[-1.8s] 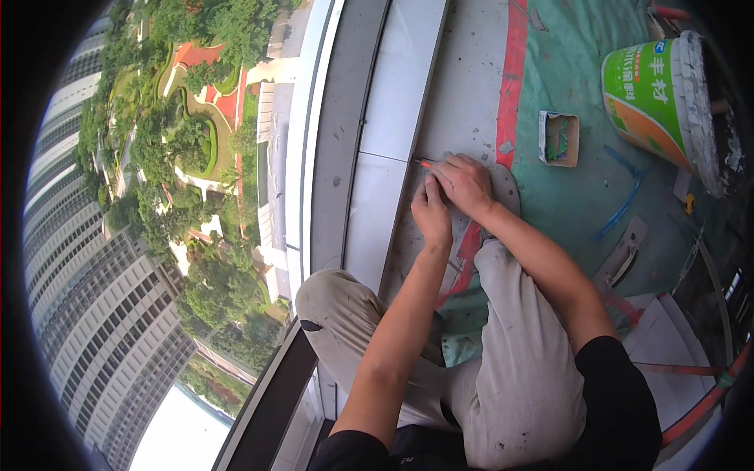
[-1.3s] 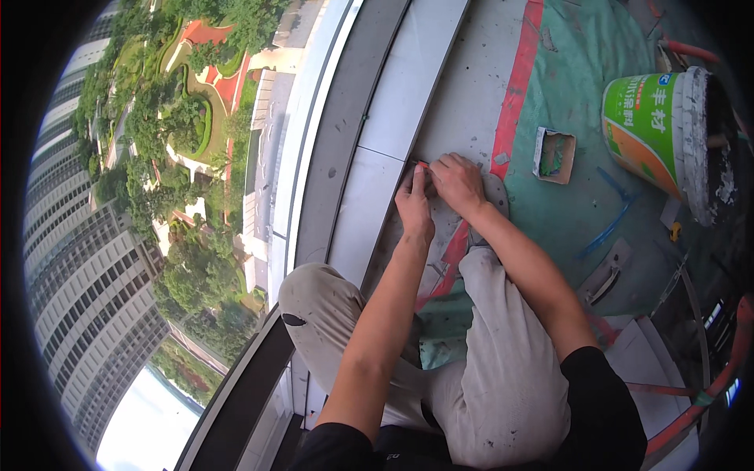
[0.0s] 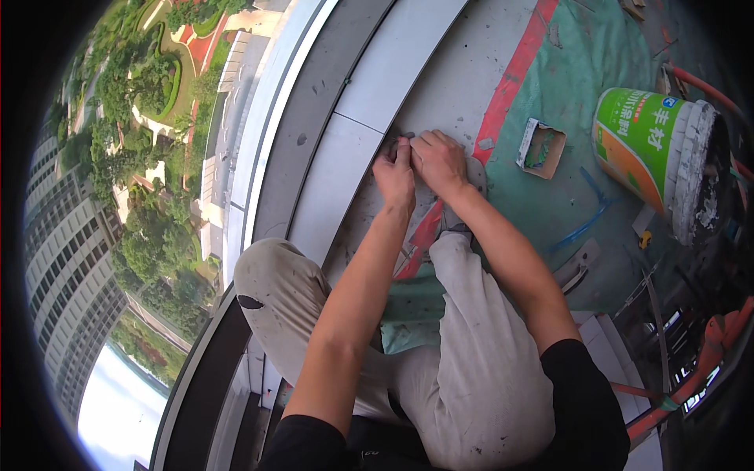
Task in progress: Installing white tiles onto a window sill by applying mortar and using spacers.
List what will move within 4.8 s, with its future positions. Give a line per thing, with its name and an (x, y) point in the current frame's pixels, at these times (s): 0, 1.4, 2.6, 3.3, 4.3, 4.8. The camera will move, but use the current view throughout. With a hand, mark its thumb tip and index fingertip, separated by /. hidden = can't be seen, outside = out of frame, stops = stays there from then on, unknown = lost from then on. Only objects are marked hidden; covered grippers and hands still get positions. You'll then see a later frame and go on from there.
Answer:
orange-handled tile leveler: (406, 137) (397, 139) (485, 157) (487, 161) (479, 178) (445, 155)
left hand: (401, 132)/(409, 135) (397, 140)/(412, 149) (467, 143)/(465, 143) (470, 146)/(467, 146) (467, 166)/(465, 169) (382, 137)/(389, 150)
right hand: (413, 147)/(418, 148) (410, 152)/(417, 152) (500, 169)/(491, 177) (500, 174)/(494, 181) (491, 185)/(487, 190) (464, 160)/(458, 164)

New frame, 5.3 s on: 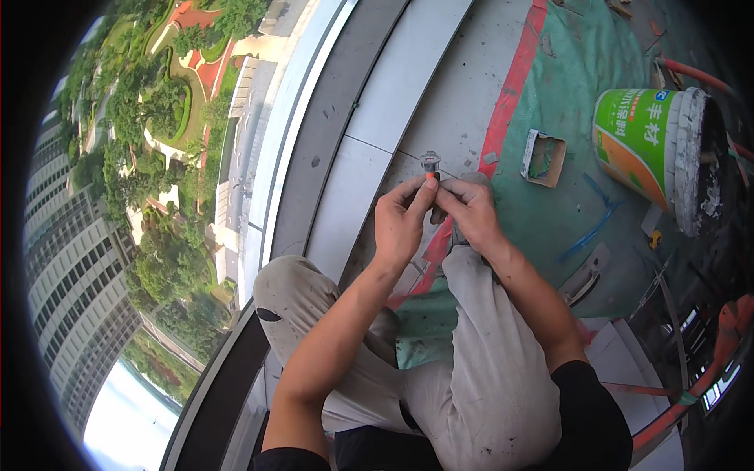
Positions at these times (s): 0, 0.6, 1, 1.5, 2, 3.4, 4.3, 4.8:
orange-handled tile leveler: (430, 170) (421, 185) (356, 151) (360, 141) (365, 143) (357, 147) (360, 146) (361, 151)
left hand: (433, 182)/(436, 179) (415, 194)/(412, 185) (343, 155)/(347, 145) (346, 146)/(354, 137) (355, 153)/(364, 145) (362, 148)/(352, 151) (365, 149)/(353, 152) (366, 153)/(355, 157)
right hand: (439, 188)/(429, 190) (432, 189)/(431, 172) (421, 176)/(422, 173) (429, 184)/(431, 187) (429, 181)/(433, 184) (368, 153)/(367, 141) (373, 148)/(366, 137) (366, 152)/(378, 147)

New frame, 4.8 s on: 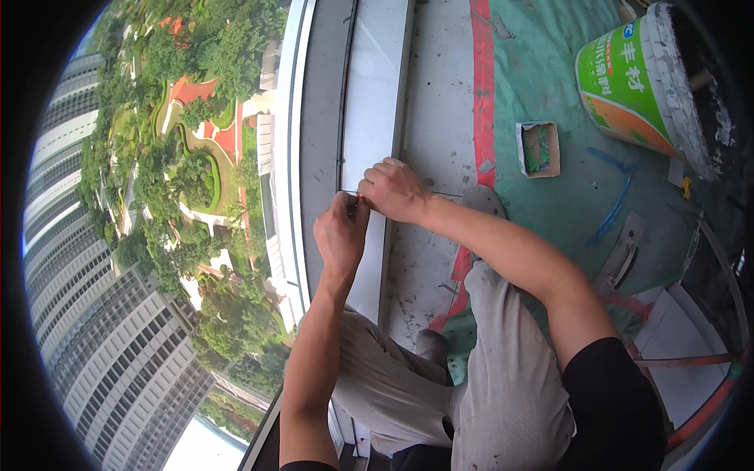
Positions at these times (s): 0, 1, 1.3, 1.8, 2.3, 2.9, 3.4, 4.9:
left hand: (361, 201)/(353, 207) (360, 200)/(352, 204) (353, 199)/(341, 218) (352, 199)/(342, 216) (358, 197)/(352, 204) (360, 191)/(351, 204) (355, 214)/(341, 201) (349, 212)/(340, 201)
right hand: (365, 198)/(373, 191) (362, 196)/(370, 191) (357, 199)/(366, 195) (356, 195)/(362, 190) (361, 196)/(360, 191) (368, 190)/(369, 184) (399, 175)/(402, 176) (395, 180)/(397, 182)

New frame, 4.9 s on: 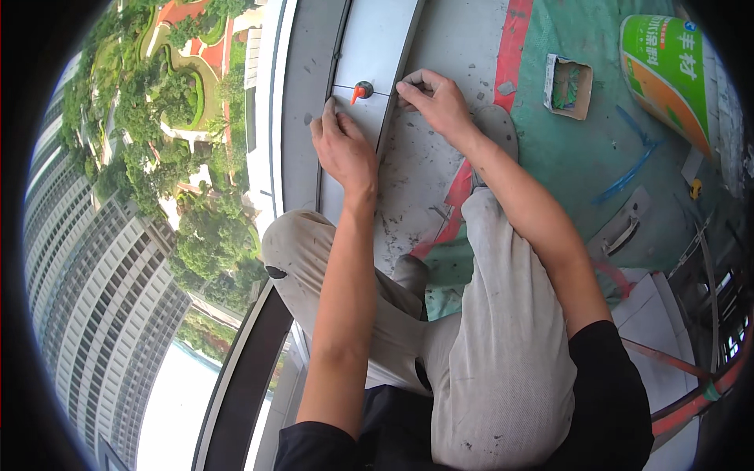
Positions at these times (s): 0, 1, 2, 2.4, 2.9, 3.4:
small green tile spacer: hidden hidden (487, 147) (402, 161) (325, 97) hidden
left hand: (340, 114)/(331, 101) (292, 108)/(307, 103) (448, 158)/(452, 124) (405, 169)/(404, 148) (326, 102)/(318, 95) (326, 101)/(323, 98)
right hand: (400, 85)/(401, 88) (561, 86)/(564, 79) (492, 127)/(499, 114) (408, 158)/(414, 147) (405, 139)/(410, 139) (408, 138)/(412, 136)

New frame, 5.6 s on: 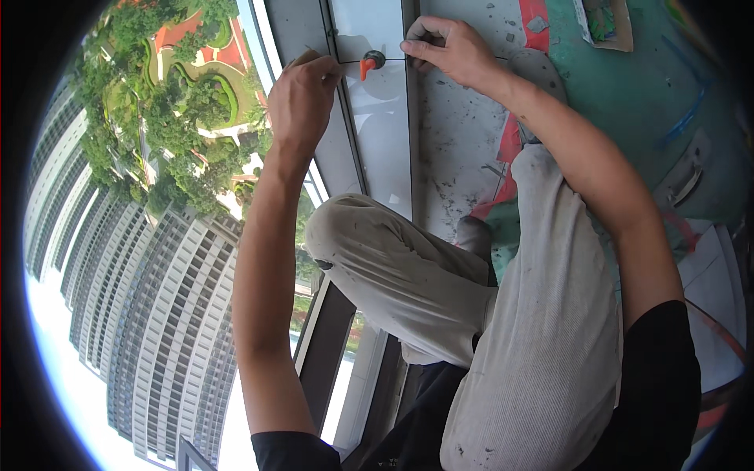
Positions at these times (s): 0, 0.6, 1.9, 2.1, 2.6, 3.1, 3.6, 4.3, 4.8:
left hand: (337, 73)/(337, 72) (334, 77)/(336, 64) (333, 83)/(327, 79) (331, 84)/(326, 80) (393, 106)/(376, 113) (413, 103)/(402, 112) (386, 101)/(376, 104) (355, 96)/(358, 103) (348, 98)/(351, 103)
right hand: (402, 48)/(410, 49) (415, 47)/(422, 49) (364, 123)/(354, 78) (359, 129)/(352, 82) (478, 92)/(494, 94) (444, 59)/(452, 68) (433, 66)/(447, 75) (430, 69)/(454, 71) (486, 70)/(498, 66)

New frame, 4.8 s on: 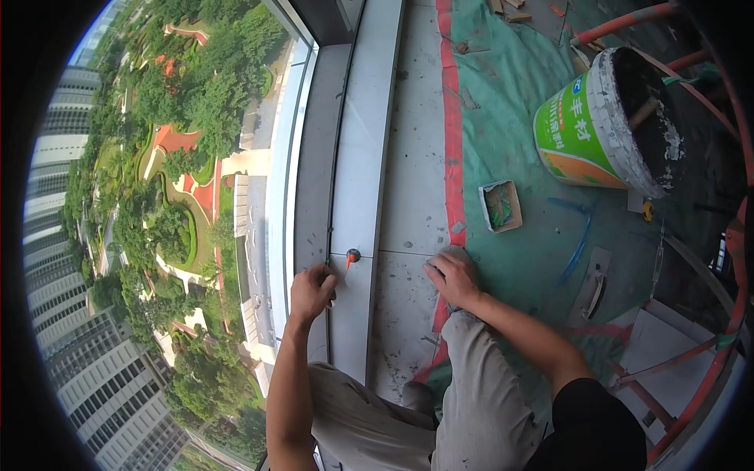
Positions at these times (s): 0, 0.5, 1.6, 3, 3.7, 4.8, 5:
wooden-handled trowel: (643, 113) (643, 113) (643, 113) (643, 113) (635, 131) (649, 252) (658, 204)
left hand: (330, 277)/(331, 282) (333, 275)/(335, 283) (334, 280)/(336, 287) (319, 265)/(319, 279) (387, 363)/(394, 381) (459, 315)/(438, 312) (462, 318)/(442, 318)
right hand: (425, 263)/(433, 260) (359, 145)/(389, 129) (371, 82)/(391, 88) (578, 171)/(572, 169) (644, 134)/(627, 124) (660, 325)/(654, 329) (671, 267)/(655, 289)

